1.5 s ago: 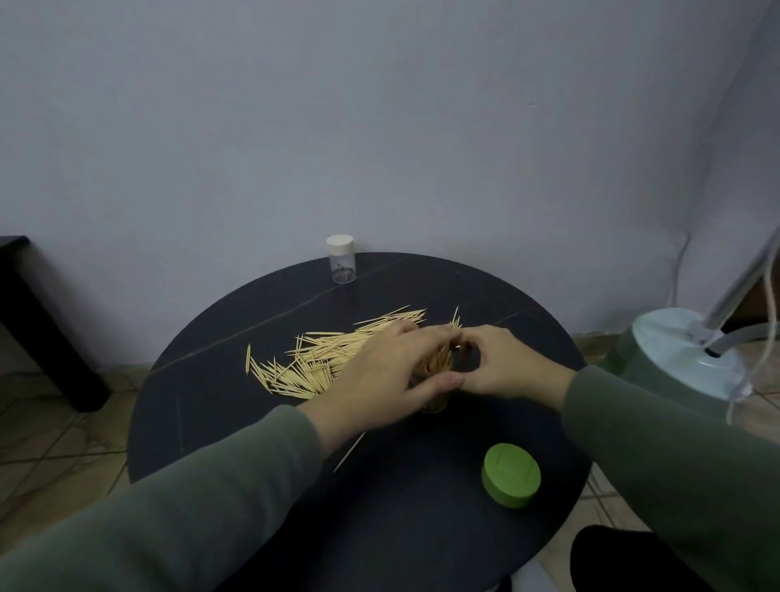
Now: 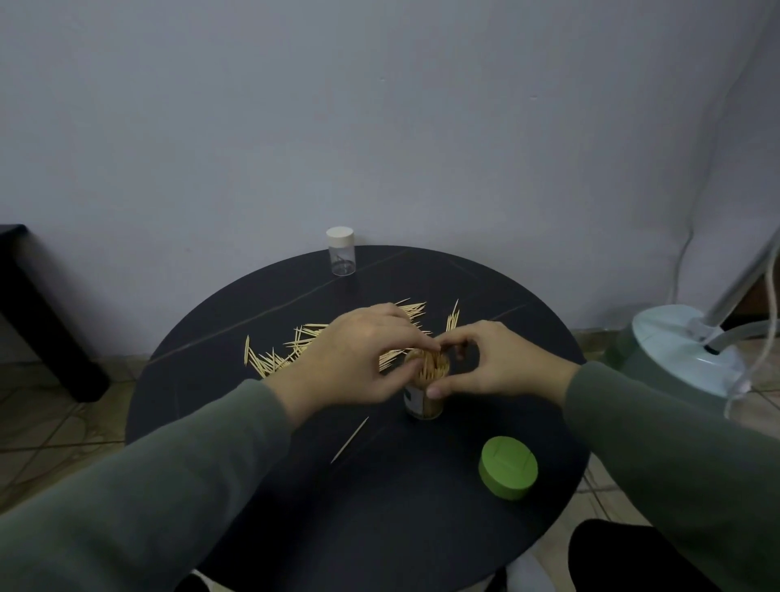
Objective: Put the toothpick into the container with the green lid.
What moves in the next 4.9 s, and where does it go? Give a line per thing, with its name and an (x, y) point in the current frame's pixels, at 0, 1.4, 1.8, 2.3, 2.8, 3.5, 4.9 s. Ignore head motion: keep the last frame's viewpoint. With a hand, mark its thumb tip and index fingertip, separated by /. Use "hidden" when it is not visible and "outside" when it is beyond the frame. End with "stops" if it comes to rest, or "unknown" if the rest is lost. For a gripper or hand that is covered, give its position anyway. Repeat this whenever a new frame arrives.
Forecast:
left hand: (422, 358)/(435, 344) (386, 374)/(377, 368) (352, 430)/(347, 424) (388, 357)/(384, 358) (421, 351)/(430, 332) (425, 344)/(427, 329) (411, 341)/(413, 320)
right hand: (424, 389)/(415, 346) (461, 378)/(428, 344) (429, 359)/(427, 348) (435, 333)/(429, 325) (468, 320)/(435, 302) (458, 333)/(453, 320) (450, 338)/(442, 329)

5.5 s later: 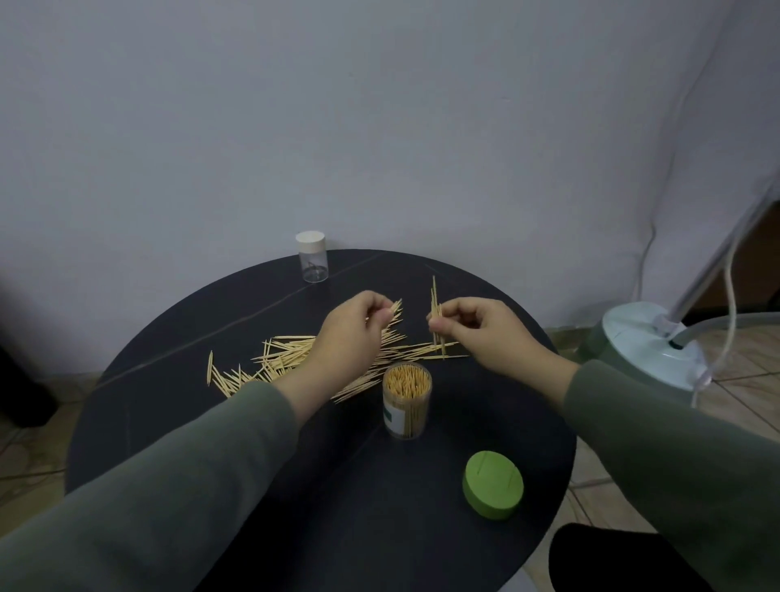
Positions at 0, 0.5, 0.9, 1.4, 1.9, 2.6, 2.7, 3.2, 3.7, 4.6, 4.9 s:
small bunch of toothpicks: (435, 312) (418, 337) (415, 361) hidden hidden hidden hidden hidden hidden hidden hidden
small bunch of toothpicks: (391, 311) (392, 314) (401, 355) hidden hidden hidden hidden hidden hidden hidden hidden
left hand: (389, 307)/(395, 302) (390, 308)/(406, 292) (405, 345)/(414, 323) (400, 354)/(411, 329) (418, 360)/(405, 316) (418, 380)/(428, 374) (410, 380)/(426, 358) (413, 404)/(432, 354) (381, 368)/(382, 344) (385, 365)/(379, 357) (388, 360)/(383, 355)
right hand: (429, 321)/(423, 315) (410, 349)/(406, 341) (409, 373)/(409, 369) (420, 394)/(406, 350) (410, 408)/(401, 365) (411, 407)/(400, 379) (410, 408)/(397, 376) (410, 406)/(400, 373) (437, 355)/(423, 336) (422, 348)/(418, 340) (420, 353)/(416, 343)

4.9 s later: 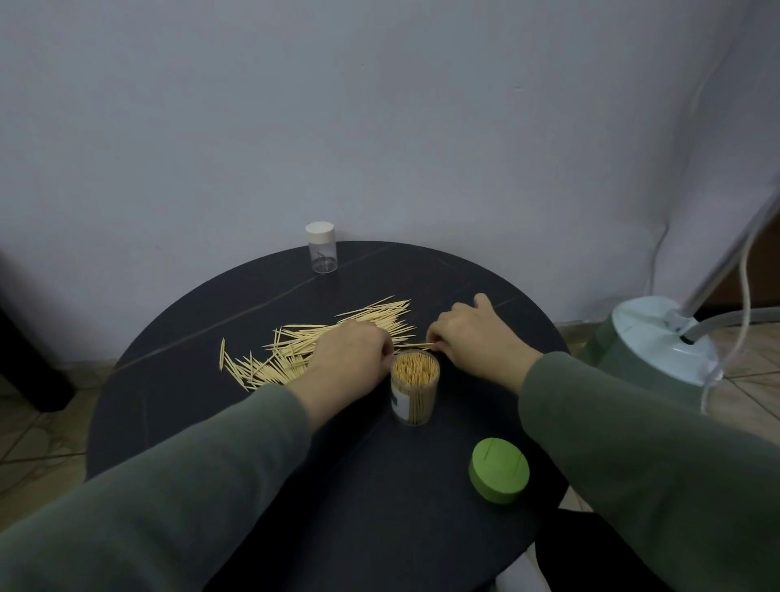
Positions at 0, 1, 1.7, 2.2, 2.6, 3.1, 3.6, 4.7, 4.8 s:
small bunch of toothpicks: (420, 345) (425, 342) (425, 304) (426, 332) (424, 361) hidden hidden hidden hidden
small bunch of toothpicks: hidden hidden (383, 308) (409, 338) (408, 348) hidden hidden hidden hidden
left hand: (396, 348)/(391, 344) (387, 333)/(385, 333) (384, 285)/(392, 283) (407, 318)/(416, 314) (399, 325)/(412, 313) (434, 363)/(440, 318) (414, 367)/(426, 333) (436, 401)/(446, 346) (435, 385)/(439, 354)
right hand: (428, 343)/(424, 333) (431, 337)/(431, 331) (421, 304)/(419, 301) (423, 341)/(416, 337) (420, 365)/(419, 357) (411, 398)/(404, 358) (408, 397)/(407, 368) (415, 389)/(410, 353) (416, 387)/(412, 353)

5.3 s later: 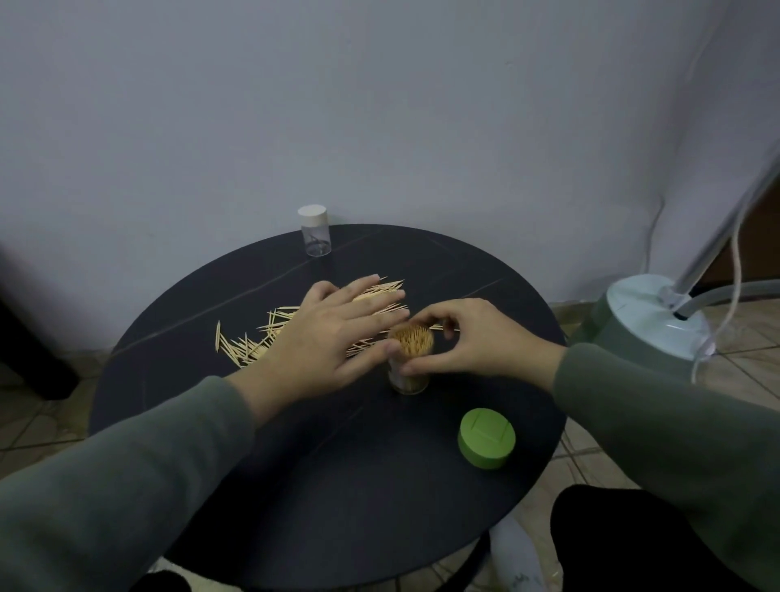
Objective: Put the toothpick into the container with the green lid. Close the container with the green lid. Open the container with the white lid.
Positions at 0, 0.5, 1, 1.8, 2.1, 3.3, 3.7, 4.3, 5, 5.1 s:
green round lid: (486, 437) (488, 438) (479, 375) (416, 333) (416, 332) (417, 242) stops
labeled jar full of toothpicks: (411, 359) (412, 345) (411, 335) (413, 365) (414, 365) (413, 261) stops
white round lid: (312, 215) (312, 215) (312, 215) (312, 215) (312, 215) (317, 209) (335, 202) (385, 240) (444, 351) (443, 367)
clear plastic jar: (316, 239) (316, 239) (316, 239) (316, 239) (316, 239) (323, 228) (337, 224) (372, 268) (388, 370) (393, 376)
left hand: (397, 338)/(406, 317) (474, 416)/(494, 394) (481, 400)/(481, 363) (424, 363)/(426, 318) (427, 359)/(424, 321) (329, 230)/(313, 213) (345, 218)/(327, 199) (400, 261)/(388, 257) (402, 367)/(398, 326) (410, 381)/(404, 334)
right hand: (405, 366)/(401, 325) (422, 363)/(401, 326) (429, 354)/(411, 330) (413, 371)/(408, 332) (415, 370)/(412, 334) (395, 261)/(423, 241) (397, 236)/(428, 202) (373, 227)/(383, 257) (429, 361)/(429, 339) (436, 382)/(429, 350)

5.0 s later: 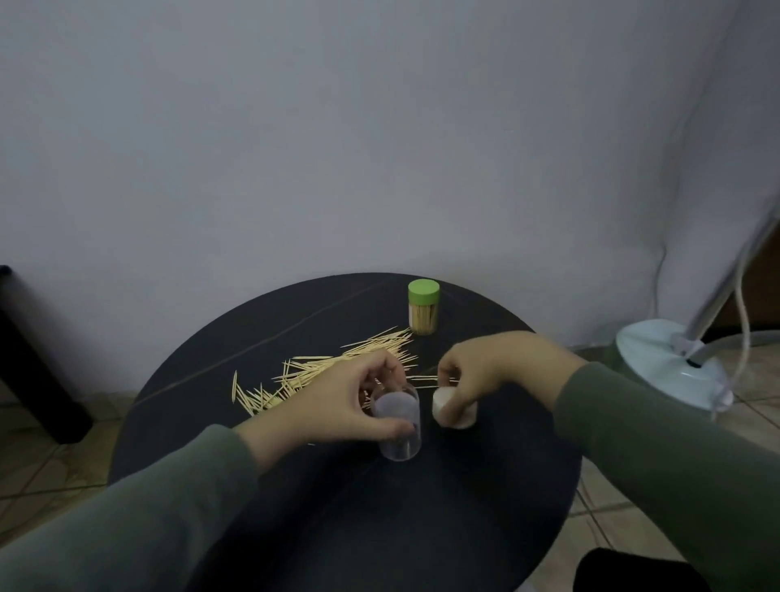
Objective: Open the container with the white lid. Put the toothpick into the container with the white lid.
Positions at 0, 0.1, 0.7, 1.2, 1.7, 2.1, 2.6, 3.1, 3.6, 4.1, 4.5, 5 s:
white round lid: (453, 406) (452, 422) stops
bunch of wooden toothpicks: hidden hidden hidden hidden hidden hidden hidden hidden hidden (419, 365) (416, 365) (415, 328)
bunch of wooden toothpicks: hidden hidden hidden hidden hidden hidden hidden hidden hidden hidden (394, 374) (377, 322)
left hand: (412, 425)/(408, 382) (421, 439)/(414, 391) (374, 418)/(382, 389) (387, 392)/(389, 389) (382, 347)/(373, 330) (383, 359)/(370, 347) (381, 372)/(379, 354) (379, 363)/(380, 355) (378, 361)/(381, 354) (387, 366)/(390, 358) (392, 366)/(394, 358) (369, 324)/(374, 322)
right hand: (439, 417)/(438, 393) (446, 438)/(439, 403) (454, 384)/(435, 362) (444, 373)/(434, 369) (390, 336)/(371, 319) (398, 345)/(386, 335) (401, 358)/(394, 353) (401, 358)/(397, 355) (415, 357)/(414, 352) (420, 368)/(424, 370) (413, 362)/(421, 371) (412, 343)/(411, 338)

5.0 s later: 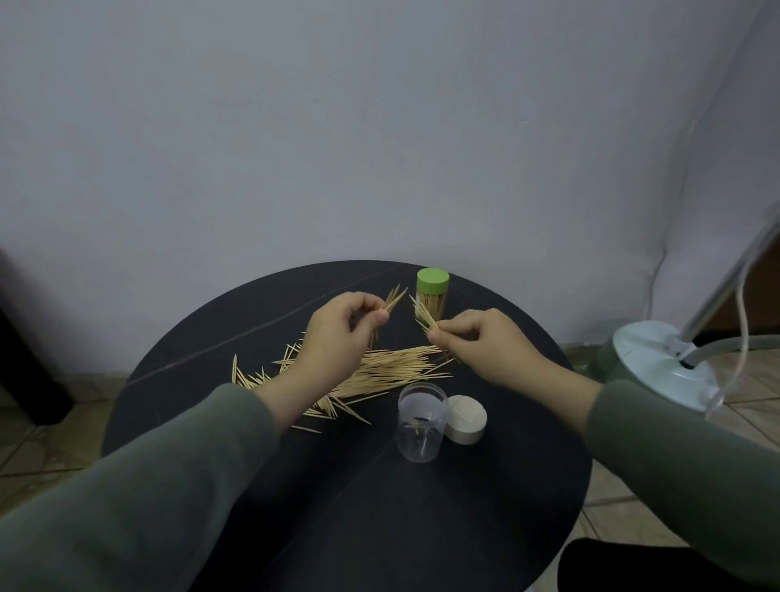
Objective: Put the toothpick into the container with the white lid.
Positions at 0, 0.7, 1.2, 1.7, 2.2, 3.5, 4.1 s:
bunch of wooden toothpicks: (425, 317) (431, 343) (423, 355) (415, 390) (423, 433) stops
bunch of wooden toothpicks: (386, 309) (408, 338) (405, 358) (406, 387) (413, 433) stops
left hand: (382, 310)/(387, 308) (412, 338)/(424, 341) (409, 362)/(421, 366) (409, 395)/(419, 387) (411, 398)/(417, 381) (391, 365)/(387, 356) (389, 356)/(384, 349)
right hand: (425, 332)/(423, 327) (428, 361)/(415, 352) (423, 375)/(408, 362) (414, 402)/(408, 390) (425, 388)/(408, 366) (416, 359)/(409, 359) (422, 354)/(417, 345)

